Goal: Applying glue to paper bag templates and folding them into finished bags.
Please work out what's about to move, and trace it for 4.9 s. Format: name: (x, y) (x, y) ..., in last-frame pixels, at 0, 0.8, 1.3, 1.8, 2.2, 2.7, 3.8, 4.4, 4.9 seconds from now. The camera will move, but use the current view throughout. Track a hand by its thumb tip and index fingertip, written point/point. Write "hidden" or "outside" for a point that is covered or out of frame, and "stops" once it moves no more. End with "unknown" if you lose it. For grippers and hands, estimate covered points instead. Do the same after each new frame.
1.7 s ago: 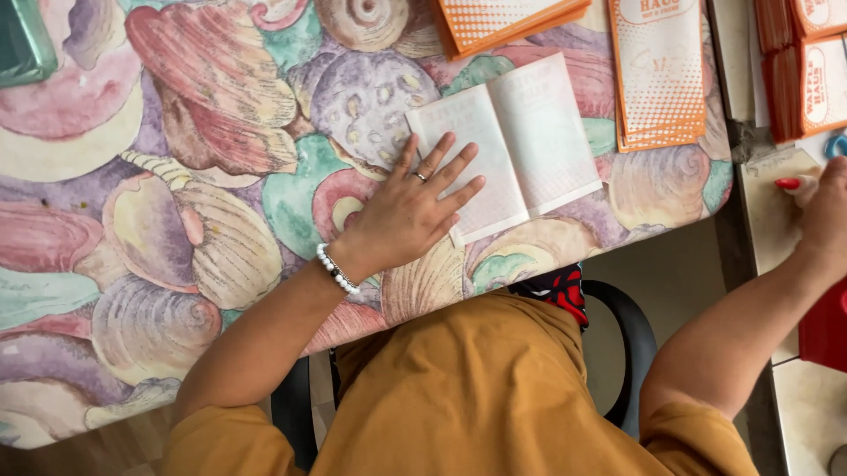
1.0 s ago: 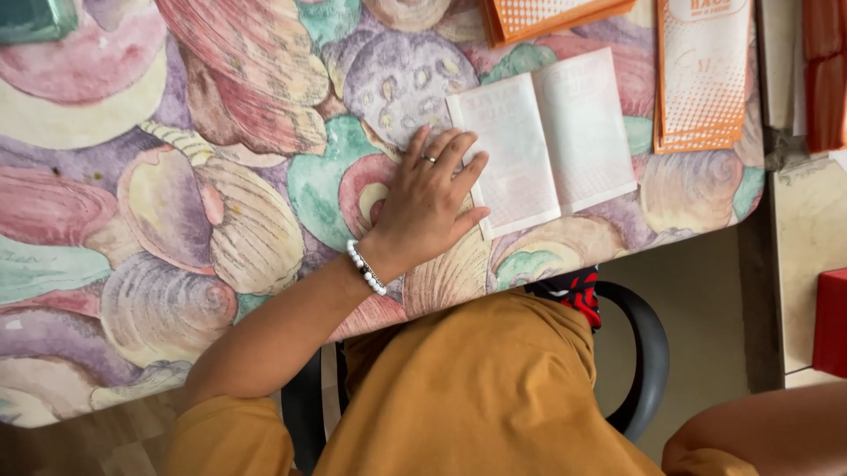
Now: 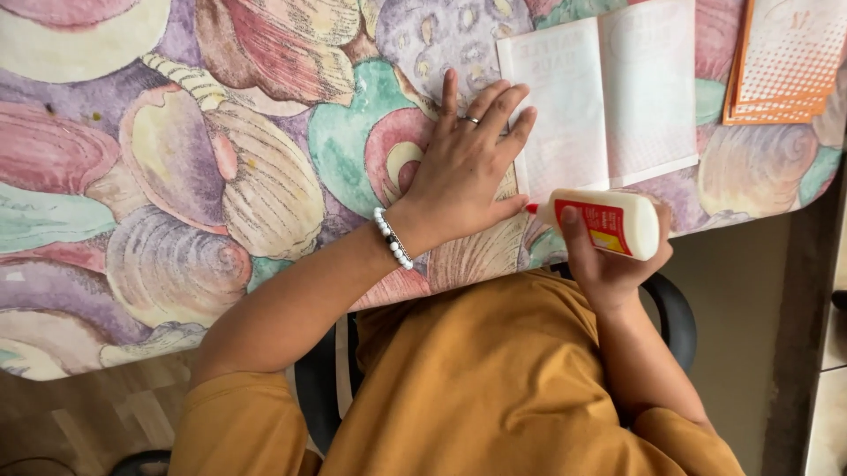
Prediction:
white glue bottle with red tip: (598, 221) (626, 223) (671, 216) (681, 217) (696, 215) (810, 232) (688, 202) (825, 240) (621, 244)
orange and white paper bag: (601, 100) (601, 100) (601, 100) (601, 100) (601, 100) (626, 119) (612, 118) (594, 123) (595, 124)
left hand: (533, 202)/(532, 112) (532, 198)/(534, 111) (530, 199)/(532, 113) (531, 197)/(534, 112) (530, 199)/(531, 114) (544, 174)/(589, 148) (555, 184)/(590, 151) (616, 188)/(636, 161) (546, 222)/(559, 195)
right hand: (570, 210)/(635, 200) (598, 211)/(685, 226) (648, 200)/(735, 218) (664, 200)/(753, 228) (679, 196)/(768, 222) (836, 220)/(832, 227) (659, 194)/(752, 191) (837, 228)/outside (588, 232)/(639, 227)

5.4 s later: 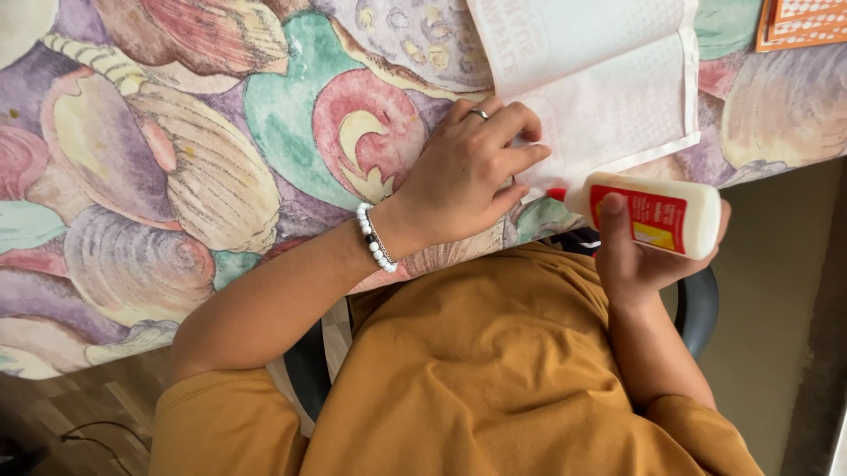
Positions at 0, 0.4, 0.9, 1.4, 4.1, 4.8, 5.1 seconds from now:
white glue bottle with red tip: (643, 214) (689, 203) (713, 199) (695, 205) outside stops
orange and white paper bag: (589, 69) (589, 69) (589, 69) (589, 69) (660, 122) (657, 158) (699, 179)
left hand: (524, 188)/(539, 158) (518, 179)/(538, 159) (518, 178)/(538, 159) (520, 178)/(541, 157) (623, 195)/(618, 86) (654, 203)/(641, 153) (744, 159)/(748, 135)
right hand: (605, 199)/(676, 204) (661, 185)/(757, 197) (687, 180)/(792, 203) (669, 181)/(771, 192) unknown

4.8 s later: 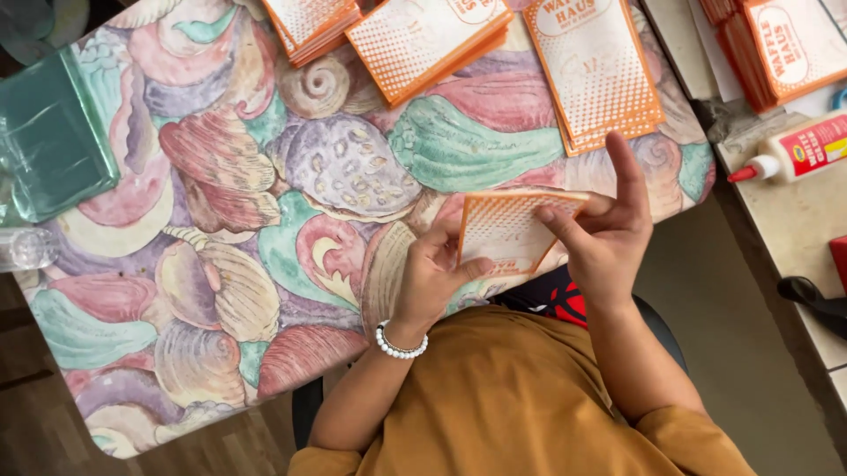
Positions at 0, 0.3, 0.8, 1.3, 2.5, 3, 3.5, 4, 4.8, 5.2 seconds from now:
orange and white paper bag: (513, 231) (516, 241) (517, 249) (477, 252) (513, 216) (494, 222) (495, 222) (497, 220) (610, 77) (614, 89)
left hand: (493, 260)/(478, 230) (483, 225)/(476, 212) (470, 230)/(468, 220) (449, 238)/(444, 229) (415, 211)/(425, 200) (441, 253)/(439, 211) (459, 271)/(455, 219) (447, 269)/(443, 218) (572, 90)/(535, 70) (592, 90)/(554, 57)
right hand: (547, 214)/(623, 142) (531, 237)/(619, 150) (549, 216)/(602, 155) (482, 220)/(503, 156) (595, 183)/(677, 105) (524, 177)/(528, 148) (500, 213)/(493, 176) (549, 188)/(540, 159) (625, 91)/(687, 16) (606, 91)/(675, 35)

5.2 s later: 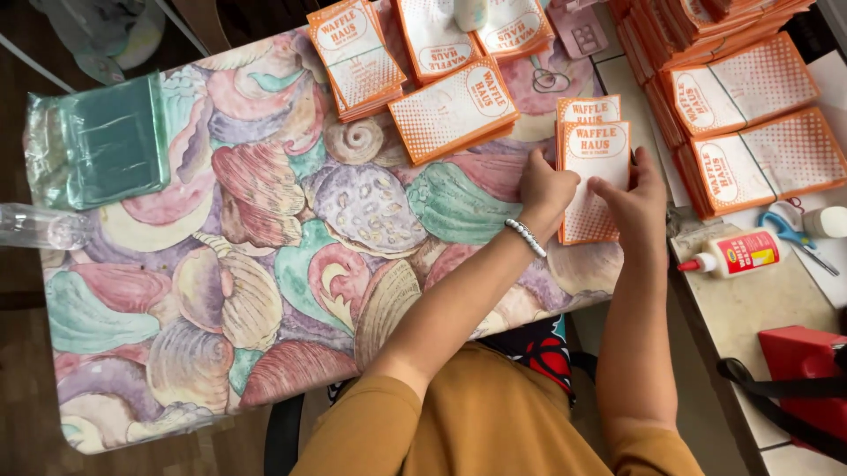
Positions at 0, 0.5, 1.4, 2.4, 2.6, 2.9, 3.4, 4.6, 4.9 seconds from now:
thin stack of orange paper bags: (589, 161) (600, 157) (565, 171) (454, 126) hidden hidden hidden hidden hidden
thick stack of orange paper bags: (453, 111) (453, 111) (453, 111) (459, 136) (456, 128) (441, 140) (445, 147) (449, 179) (447, 178)
left hand: (575, 178)/(548, 147) (570, 185)/(564, 151) (533, 191)/(533, 170) (429, 134)/(414, 113) (408, 141)/(407, 117) (399, 171)/(386, 136) (404, 173)/(394, 140) (415, 233)/(414, 159) (412, 231)/(415, 159)
right hand: (585, 180)/(640, 148) (590, 189)/(617, 141) (607, 169)/(658, 103) (485, 132)/(510, 105) (488, 136)/(503, 138) (480, 156)/(483, 121) (474, 157)/(481, 107) (426, 183)/(415, 133) (453, 223)/(409, 135)

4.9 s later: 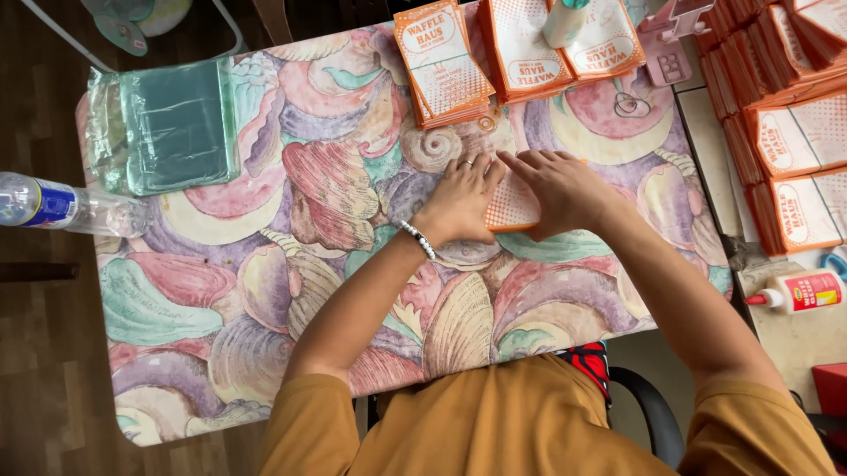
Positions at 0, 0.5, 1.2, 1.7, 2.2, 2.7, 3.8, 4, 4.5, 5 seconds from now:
thick stack of orange paper bags: (532, 196) (530, 197) (530, 194) (525, 193) (532, 198) (523, 197) (515, 159) (514, 158) (505, 174) (526, 210)
left hand: (490, 245)/(501, 174) (488, 241)/(497, 180) (529, 206)/(519, 165) (521, 213)/(515, 166) (519, 216)/(515, 167) (518, 220)/(507, 163) (497, 188)/(489, 148) (494, 186)/(489, 161) (506, 190)/(481, 160) (522, 256)/(513, 172)
right hand: (535, 241)/(500, 151) (513, 201)/(508, 153) (510, 210)/(509, 164) (519, 199)/(517, 159) (517, 199)/(515, 160) (508, 194)/(511, 161) (506, 180)/(521, 161) (516, 185)/(522, 164) (531, 181)/(528, 169) (515, 196)/(513, 190)

